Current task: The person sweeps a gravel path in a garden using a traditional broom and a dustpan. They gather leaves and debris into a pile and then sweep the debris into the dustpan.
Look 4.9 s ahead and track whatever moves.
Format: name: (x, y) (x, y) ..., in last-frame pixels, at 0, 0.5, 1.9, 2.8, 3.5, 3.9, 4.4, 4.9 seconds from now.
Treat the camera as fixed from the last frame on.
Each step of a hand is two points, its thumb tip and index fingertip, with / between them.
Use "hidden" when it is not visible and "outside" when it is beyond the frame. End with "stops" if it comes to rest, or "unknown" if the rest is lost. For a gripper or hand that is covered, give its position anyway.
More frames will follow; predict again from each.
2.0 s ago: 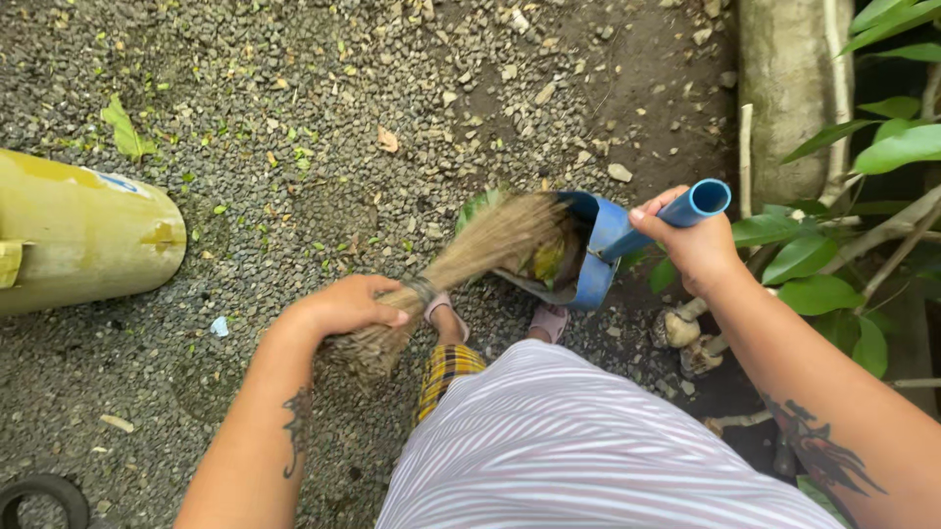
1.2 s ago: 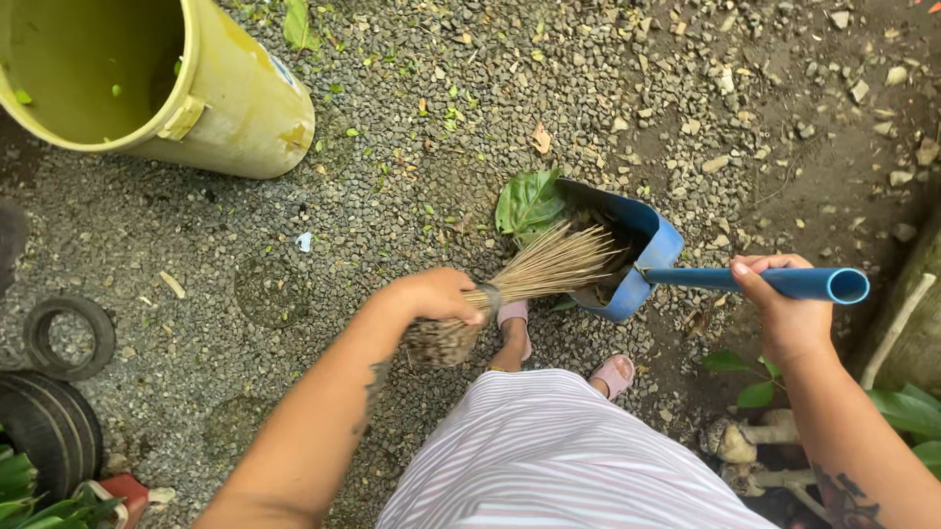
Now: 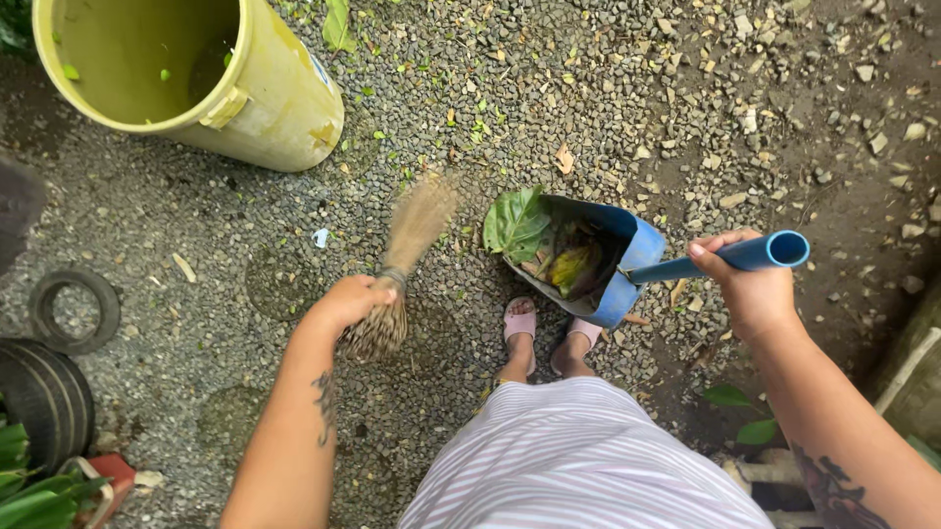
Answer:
stick broom: (400, 262) (478, 301) (514, 244) (567, 265) (482, 247) (609, 281) (641, 276) (624, 263)
blue long-handled dustpan: (603, 262) (593, 248) (645, 234) (644, 237) (660, 232) (681, 229) (709, 236) (707, 236)
large dark green leaf: (515, 222) (491, 223) (546, 228) (543, 211) (550, 223) (563, 217) (563, 217) (580, 212)
left hand: (392, 298)/(384, 298) (448, 339)/(449, 333) (506, 305)/(491, 287) (540, 322)/(528, 301) (487, 302)/(477, 289) (579, 329)/(562, 307) (615, 304)/(598, 290) (602, 299)/(584, 277)
right hand: (693, 251)/(709, 251) (672, 221)/(689, 218) (682, 218)/(700, 215) (692, 236)/(708, 233) (712, 231)/(729, 228) (715, 243)/(731, 238) (728, 264)/(744, 260) (711, 263)/(728, 258)

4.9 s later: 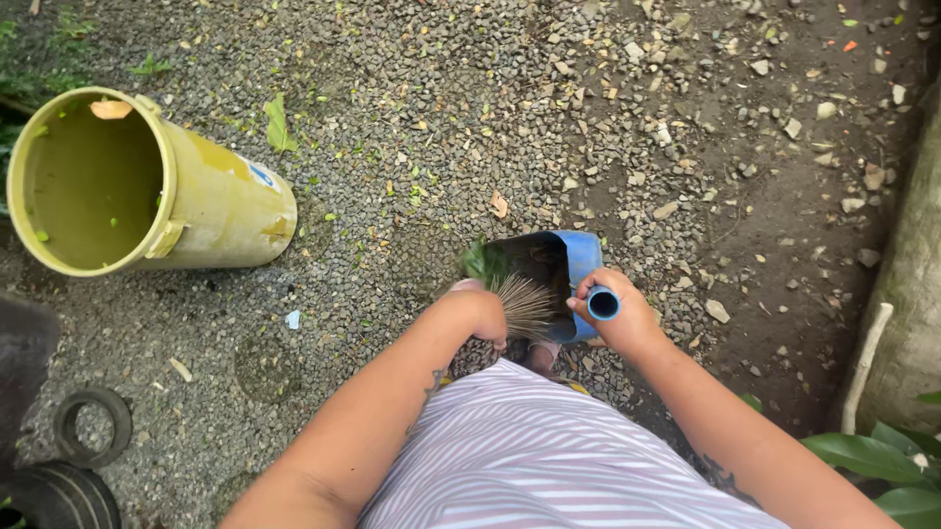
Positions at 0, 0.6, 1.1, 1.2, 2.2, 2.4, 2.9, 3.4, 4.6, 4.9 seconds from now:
stick broom: (518, 309) (522, 299) (437, 279) (481, 302) (433, 299) (418, 308) (278, 370) (309, 320) (294, 234) (361, 212)
blue long-handled dustpan: (562, 279) (558, 272) (548, 271) (552, 267) (560, 279) (536, 277) (403, 257) (330, 236) (379, 162) (390, 122)
large dark green leaf: (484, 263) (474, 259) (481, 272) (467, 264) (538, 280) (516, 273) (393, 264) (340, 246) (373, 183) (377, 168)
small pale blue scrap: (293, 319) (293, 319) (293, 319) (293, 319) (293, 319) (293, 319) (293, 319) (383, 243) (440, 175) (442, 161)
left hand: (500, 347)/(486, 328) (501, 339)/(490, 320) (440, 327)/(426, 311) (454, 333)/(449, 318) (397, 337)/(389, 307) (387, 351)/(376, 329) (267, 399)/(278, 405) (309, 358)/(317, 355) (318, 247)/(317, 259) (341, 248)/(353, 257)
right hand: (570, 303)/(585, 296) (575, 294)/(589, 287) (567, 286)/(581, 280) (567, 283)/(582, 277) (592, 263)/(606, 259) (580, 246)/(594, 240) (449, 204)/(462, 196) (361, 168)/(371, 158) (422, 66)/(433, 57) (413, 60)/(424, 50)

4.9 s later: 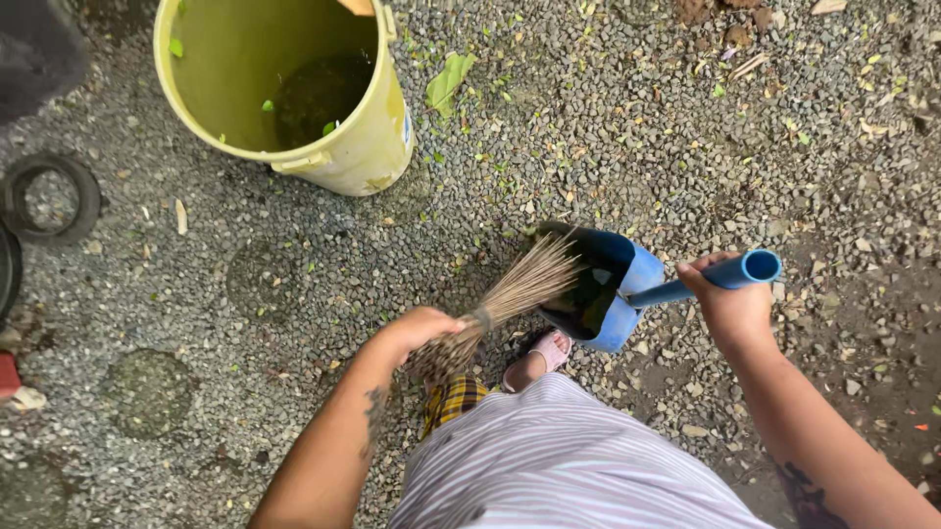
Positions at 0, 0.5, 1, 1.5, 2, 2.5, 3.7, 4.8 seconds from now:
stick broom: (497, 306) (510, 283) (469, 235) (502, 234) (417, 59) (448, 55) (544, 174) (542, 137)
blue long-handled dustpan: (606, 287) (611, 286) (640, 277) (650, 271) (637, 177) (624, 159) (631, 159) (684, 199)
large dark green leaf: (535, 272) (571, 264) (602, 253) (613, 249) (587, 141) (582, 122) (607, 110) (675, 171)
light green leaf: (448, 82) (448, 82) (448, 82) (448, 82) (448, 82) (492, 72) (559, 152) (577, 157)
small pale blue scrap: (580, 288) (602, 273) (627, 269) (641, 260) (643, 194) (639, 186) (643, 185) hidden
left hand: (458, 329)/(456, 334) (497, 311)/(494, 324) (483, 266)/(466, 266) (467, 246)/(463, 263) (425, 78)/(419, 88) (399, 32)/(399, 58) (515, 179)/(502, 187) (492, 108)/(488, 115)
right hand: (679, 270)/(698, 274) (672, 270)/(693, 273) (722, 259)/(741, 262) (758, 256)/(774, 260) (739, 203)/(751, 209) (709, 196)/(722, 203) (700, 193)/(713, 198) (771, 247)/(780, 257)

